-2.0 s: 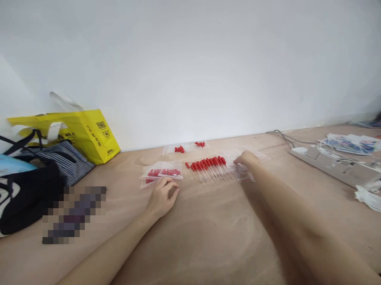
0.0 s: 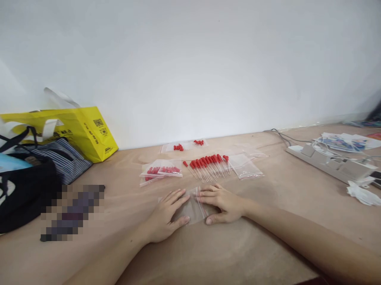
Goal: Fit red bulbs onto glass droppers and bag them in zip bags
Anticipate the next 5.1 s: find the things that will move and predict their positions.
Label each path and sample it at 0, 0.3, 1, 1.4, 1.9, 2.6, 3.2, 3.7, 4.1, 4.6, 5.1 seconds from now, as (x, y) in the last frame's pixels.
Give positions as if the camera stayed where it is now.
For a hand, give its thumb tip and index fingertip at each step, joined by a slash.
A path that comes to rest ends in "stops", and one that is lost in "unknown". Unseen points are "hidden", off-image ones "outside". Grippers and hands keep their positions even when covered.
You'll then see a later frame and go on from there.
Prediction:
clear zip bag: (190, 207) (191, 207) (188, 204) (190, 205) (189, 204) (194, 204) (199, 201) stops
glass dropper with red bulb: (189, 169) (189, 169) (189, 169) (189, 169) (200, 173) (219, 180) (204, 195) (197, 202) (194, 205) (195, 201) (195, 202)
glass dropper with red bulb: (228, 165) (228, 165) (228, 165) (228, 165) (228, 165) (228, 165) (228, 165) (228, 165) (228, 165) (228, 163) (228, 174)
left hand: (187, 219)/(190, 197) (188, 220)/(189, 194) (190, 216)/(190, 190) (189, 216)/(189, 194) (189, 216)/(189, 195) (194, 214)/(194, 192) (199, 210)/(197, 189) (197, 212)/(196, 191) (192, 216)/(196, 197) (192, 213)/(195, 199) (191, 213)/(194, 196)
right hand: (209, 227)/(194, 200) (208, 226)/(194, 205) (212, 223)/(197, 210) (209, 211)/(201, 204) (183, 161)/(188, 159) (226, 161)/(226, 165) (214, 188)/(215, 188) (207, 197)/(203, 198) (207, 194)/(204, 198) (223, 159)/(227, 157) (229, 162)/(228, 159)

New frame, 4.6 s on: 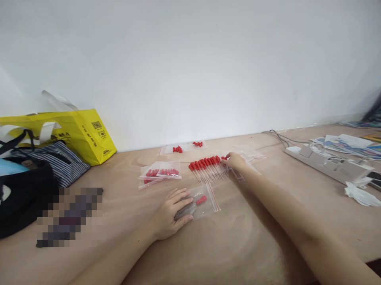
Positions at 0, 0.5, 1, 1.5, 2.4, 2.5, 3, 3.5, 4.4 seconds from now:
glass dropper with red bulb: (227, 165) (227, 176) (225, 180) (218, 187) (208, 194) (205, 200) (194, 203) stops
glass dropper with red bulb: hidden (225, 167) (225, 167) (225, 167) (225, 167) (225, 167) (225, 167) (226, 167) (216, 187)
right hand: (222, 161)/(226, 158) (228, 164)/(227, 161) (230, 171)/(233, 168) (224, 177)/(227, 175) (217, 191)/(217, 189) (216, 195)/(215, 194) (203, 198)/(207, 200) (223, 159)/(223, 160) (224, 171)/(226, 177)

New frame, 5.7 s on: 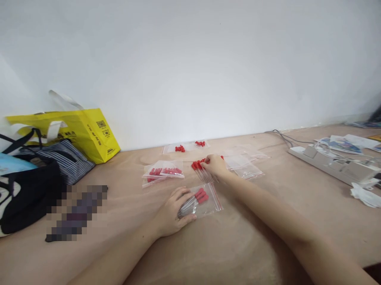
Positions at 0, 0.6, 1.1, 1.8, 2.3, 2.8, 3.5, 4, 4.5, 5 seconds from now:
glass dropper with red bulb: hidden hidden hidden (203, 163) (226, 179) (210, 195) (198, 199) (194, 199) stops
glass dropper with red bulb: hidden hidden (195, 174) (195, 174) (195, 174) (195, 174) (195, 174) (195, 174) (204, 168) (213, 162)
right hand: (204, 164)/(206, 165) (200, 166)/(204, 165) (201, 167)/(204, 165) (203, 162)/(205, 164) (228, 172)/(234, 161) (219, 190)/(218, 187) (209, 202)/(213, 200) (205, 171)/(206, 172) (190, 172)/(192, 170) (210, 156)/(211, 154)

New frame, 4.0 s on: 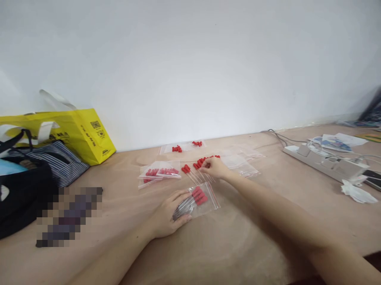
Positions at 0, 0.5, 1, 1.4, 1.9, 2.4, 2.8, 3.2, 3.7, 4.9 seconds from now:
clear zip bag: (198, 201) (197, 203) (198, 202) (197, 202) (197, 202) (198, 202) (192, 205) (187, 199) (188, 190) (186, 187)
glass dropper with red bulb: (191, 173) (200, 168) (209, 162) (225, 183) (206, 200) (197, 206) (190, 209) hidden hidden hidden
left hand: (189, 216)/(193, 195) (189, 217)/(194, 196) (189, 216)/(193, 195) (190, 216)/(194, 195) (190, 217)/(194, 195) (190, 217)/(193, 195) (181, 211)/(192, 199) (182, 206)/(187, 194) (180, 204)/(191, 195) (187, 199)/(189, 199)
right hand: (201, 171)/(202, 172) (186, 172)/(189, 170) (206, 156)/(208, 153) (223, 176)/(228, 169) (213, 196)/(213, 189) (207, 206)/(211, 203) (212, 194)/(214, 195) (212, 198)/(205, 194) (207, 199)/(208, 198) (198, 196)/(201, 198)

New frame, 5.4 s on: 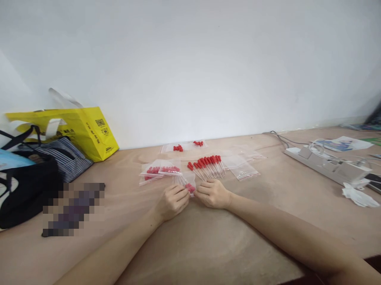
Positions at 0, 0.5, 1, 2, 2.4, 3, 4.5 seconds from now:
clear zip bag: (185, 184) (186, 184) (186, 184) (185, 184) (186, 186) (189, 165) (175, 164)
zip bag of red-bulb droppers: (167, 168) (167, 168) (167, 168) (167, 168) (167, 168) (165, 169) (155, 170)
left hand: (189, 196)/(192, 197) (174, 197)/(178, 198) (178, 196)/(180, 198) (177, 195)/(177, 199) (180, 200)/(179, 201) (171, 178)/(173, 172) (170, 181)/(171, 179)
right hand: (196, 195)/(198, 196) (199, 191)/(199, 191) (200, 191)/(202, 192) (196, 193)/(198, 193) (194, 193)/(194, 191) (202, 163)/(203, 167) (233, 168)/(234, 166)

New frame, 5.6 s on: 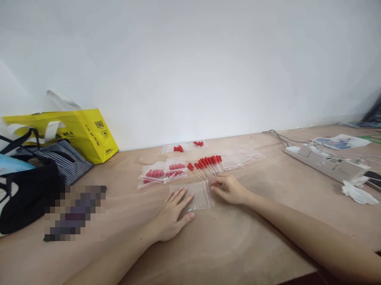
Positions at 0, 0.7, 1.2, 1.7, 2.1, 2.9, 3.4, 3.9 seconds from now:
glass dropper with red bulb: hidden hidden hidden hidden hidden (202, 162) (218, 171) (206, 185)
right hand: (213, 191)/(210, 190) (211, 204)/(205, 198) (209, 212)/(205, 203) (212, 219)/(198, 205) (211, 210)/(201, 202) (199, 162)/(200, 162) (226, 153)/(225, 155) (215, 175)/(218, 176)

